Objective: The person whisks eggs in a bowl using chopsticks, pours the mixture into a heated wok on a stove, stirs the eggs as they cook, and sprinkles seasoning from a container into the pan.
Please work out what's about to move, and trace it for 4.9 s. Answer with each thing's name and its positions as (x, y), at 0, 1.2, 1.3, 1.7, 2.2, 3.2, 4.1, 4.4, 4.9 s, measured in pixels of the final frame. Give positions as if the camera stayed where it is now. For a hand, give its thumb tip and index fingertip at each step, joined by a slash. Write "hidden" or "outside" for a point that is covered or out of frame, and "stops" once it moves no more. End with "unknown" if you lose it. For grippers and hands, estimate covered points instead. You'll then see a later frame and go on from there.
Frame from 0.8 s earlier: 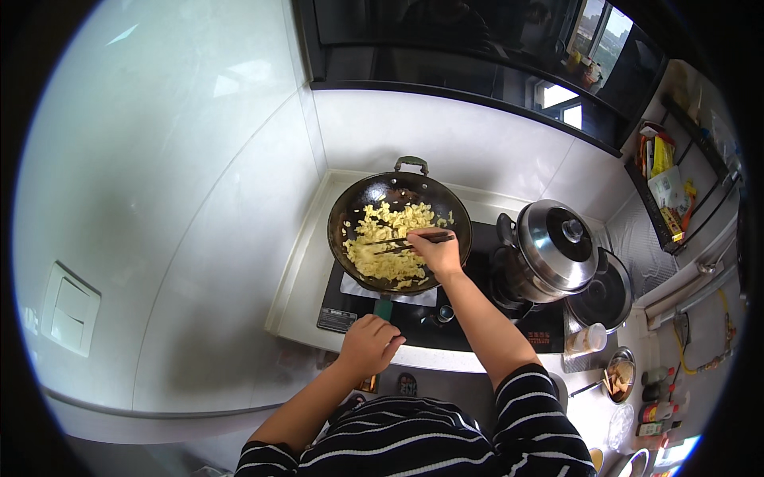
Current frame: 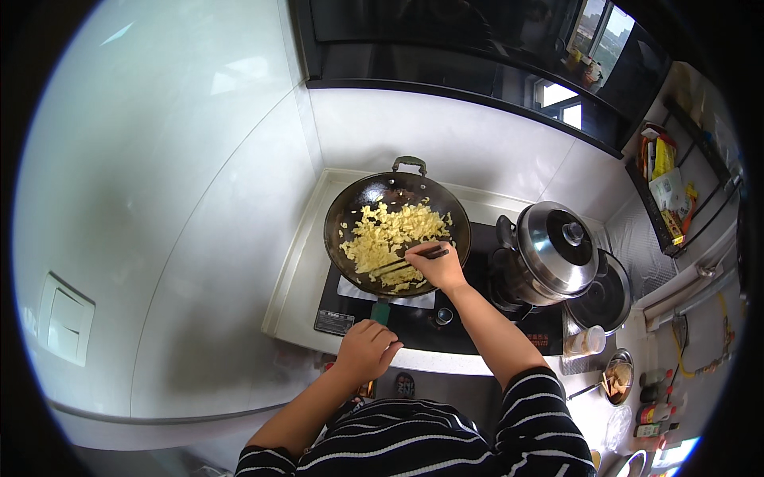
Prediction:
dark chopsticks: (408, 261) (445, 231) (417, 247) (448, 225) (409, 254) (455, 206) (400, 217) (401, 240) (405, 226)
right hand: (414, 251)/(415, 250) (449, 224)/(452, 223) (415, 241)/(417, 239) (450, 219)/(452, 219) (413, 243)/(415, 245) (447, 202)/(449, 203) (405, 212)/(407, 212) (409, 226)/(411, 229) (406, 222)/(408, 220)

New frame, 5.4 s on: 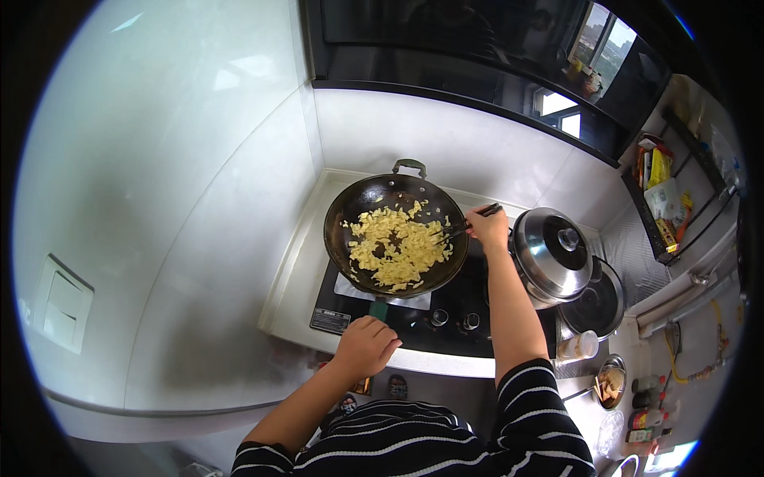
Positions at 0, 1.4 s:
dark chopsticks: (467, 223) (446, 246)
right hand: (467, 212)/(467, 219) (444, 240)/(445, 241)

